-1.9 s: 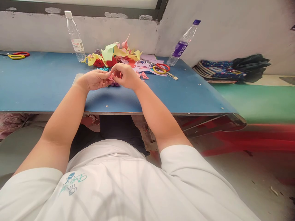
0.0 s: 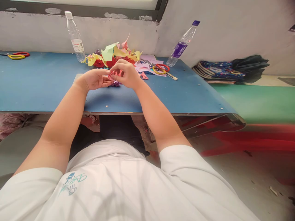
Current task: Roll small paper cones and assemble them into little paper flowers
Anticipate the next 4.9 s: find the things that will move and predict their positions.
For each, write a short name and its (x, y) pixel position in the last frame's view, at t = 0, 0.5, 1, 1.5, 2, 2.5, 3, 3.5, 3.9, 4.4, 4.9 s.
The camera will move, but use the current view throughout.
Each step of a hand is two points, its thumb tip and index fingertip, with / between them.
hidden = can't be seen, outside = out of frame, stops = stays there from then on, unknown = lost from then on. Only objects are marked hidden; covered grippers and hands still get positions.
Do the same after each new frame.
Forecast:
right hand: (105, 77)/(111, 74) (107, 75)/(113, 75) (107, 76)/(113, 76) (106, 77)/(115, 74) stops

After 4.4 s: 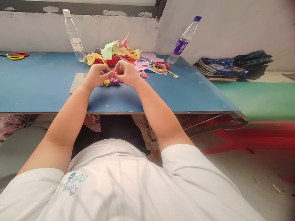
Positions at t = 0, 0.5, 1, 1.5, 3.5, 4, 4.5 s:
left hand: (115, 75)/(108, 76) (113, 77)/(110, 76) (116, 77)/(110, 76) (116, 77)/(111, 74) (116, 67)/(112, 70) (114, 68)/(111, 70) (114, 70)/(113, 71)
right hand: (107, 78)/(117, 72) (108, 78)/(116, 74) (106, 77)/(117, 72) (107, 78)/(118, 72) (104, 74)/(120, 69) (107, 73)/(117, 73) (106, 71)/(112, 69)

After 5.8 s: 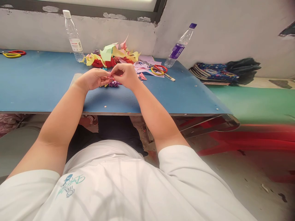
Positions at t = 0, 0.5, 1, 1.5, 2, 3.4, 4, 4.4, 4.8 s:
small pink paper flower: (111, 77) (111, 74) (112, 73) (111, 71) (110, 72) (112, 75) stops
left hand: (111, 76)/(111, 76) (110, 71)/(110, 70) (112, 71)/(108, 71) (111, 69)/(108, 69) (110, 71)/(108, 69) (114, 80)/(109, 77) stops
right hand: (107, 76)/(111, 77) (104, 77)/(109, 75) (103, 76)/(114, 73) (102, 73)/(111, 72) (104, 70)/(110, 71) (107, 75)/(112, 75) (104, 77)/(112, 75) (106, 77)/(109, 70) (107, 75)/(114, 74)

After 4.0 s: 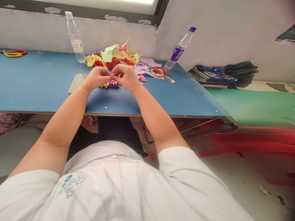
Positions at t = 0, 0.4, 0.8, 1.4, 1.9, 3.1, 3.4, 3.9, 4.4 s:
right hand: (105, 78)/(113, 76) (107, 78)/(110, 70) (108, 75)/(115, 75) (106, 77)/(113, 76) (108, 79)/(112, 79) (108, 79)/(112, 78) (109, 79)/(112, 79) (111, 79)/(111, 79) (107, 73)/(114, 73)

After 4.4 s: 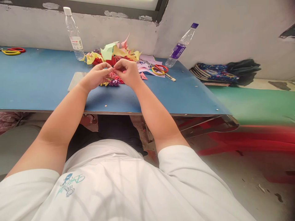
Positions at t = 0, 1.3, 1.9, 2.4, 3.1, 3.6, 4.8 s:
right hand: (107, 71)/(114, 71) (109, 71)/(113, 73) (107, 74)/(114, 73) (108, 73)/(113, 72) (109, 75)/(111, 74) (106, 75)/(113, 73) (104, 78)/(115, 74)

